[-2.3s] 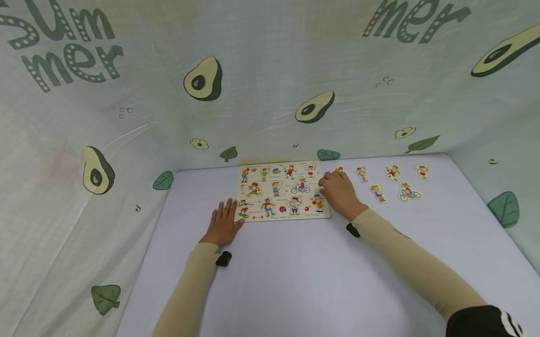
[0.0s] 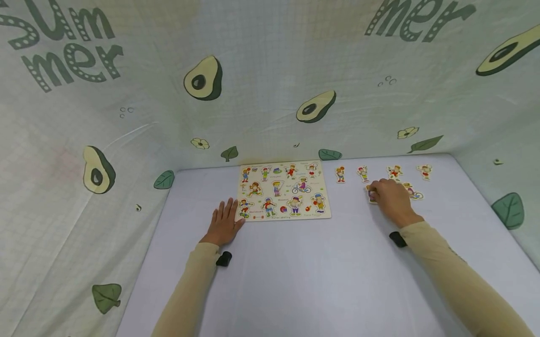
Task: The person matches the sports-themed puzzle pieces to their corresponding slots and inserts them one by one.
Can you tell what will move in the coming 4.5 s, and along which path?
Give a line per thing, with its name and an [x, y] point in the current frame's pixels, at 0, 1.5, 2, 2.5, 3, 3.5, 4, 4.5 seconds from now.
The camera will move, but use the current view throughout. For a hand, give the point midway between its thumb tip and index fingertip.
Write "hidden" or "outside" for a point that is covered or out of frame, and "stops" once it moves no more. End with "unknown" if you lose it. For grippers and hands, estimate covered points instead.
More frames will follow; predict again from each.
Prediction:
baseball player puzzle piece: [371, 194] [286, 187] [277, 187] stops
right hand: [376, 194] [285, 184] [277, 185] [277, 188] [286, 182] [324, 184] [357, 190] [390, 193]

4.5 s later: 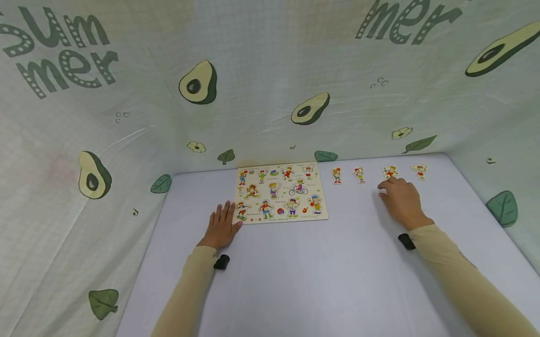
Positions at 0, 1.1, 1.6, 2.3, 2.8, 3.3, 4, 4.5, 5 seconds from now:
cyclist puzzle piece: [405, 193] [405, 193] [405, 192] [402, 193] [377, 190] [338, 189] [304, 186] [298, 187] [297, 187]
right hand: [385, 193] [413, 197] [413, 196] [409, 193] [382, 190] [342, 188] [306, 187] [298, 188] [296, 187]

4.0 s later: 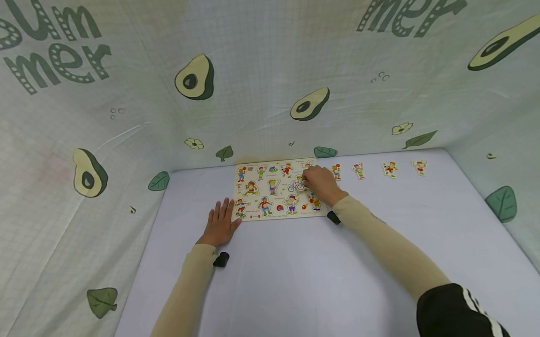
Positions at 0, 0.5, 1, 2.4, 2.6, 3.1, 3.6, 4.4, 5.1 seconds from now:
right hand: [306, 184] [298, 185] [296, 184] [294, 181] [295, 180] [297, 183] [302, 184] [340, 175] [341, 174]

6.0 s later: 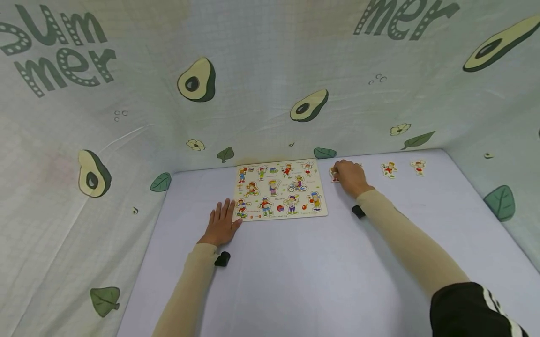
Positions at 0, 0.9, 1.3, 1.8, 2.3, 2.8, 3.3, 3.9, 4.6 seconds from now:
puzzle piece of child in orange top and blue trousers: [334, 174] [318, 176] [304, 177] [284, 179] [264, 177] [251, 175] [245, 176] [242, 175] [240, 176]
right hand: [338, 173] [319, 177] [306, 179] [285, 179] [263, 179] [251, 176] [245, 176] stops

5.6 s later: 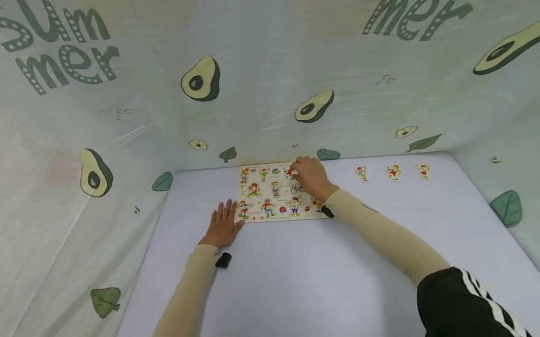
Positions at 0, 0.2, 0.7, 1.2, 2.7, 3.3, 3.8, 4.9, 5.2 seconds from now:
puzzle piece of child in green top: [362, 173] [362, 173] [362, 173] [362, 173] [349, 174] [311, 173] [285, 175] [264, 173] [264, 173]
right hand: [294, 174] [309, 174] [344, 171] [361, 175] [353, 173] [312, 174] [284, 174] [264, 172] [264, 172]

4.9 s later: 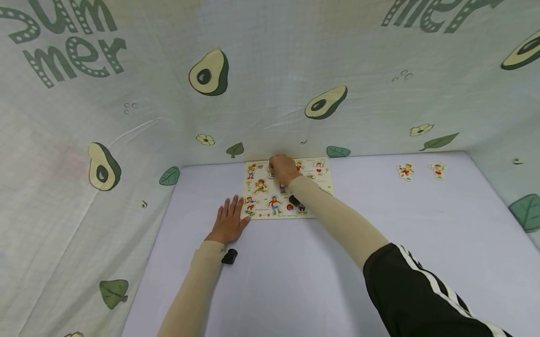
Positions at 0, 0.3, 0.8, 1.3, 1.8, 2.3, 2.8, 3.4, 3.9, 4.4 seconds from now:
right hand: [271, 169] [271, 169] [270, 170] [276, 169] [292, 170] [317, 175] [365, 171] [412, 172] [416, 174] [415, 170]

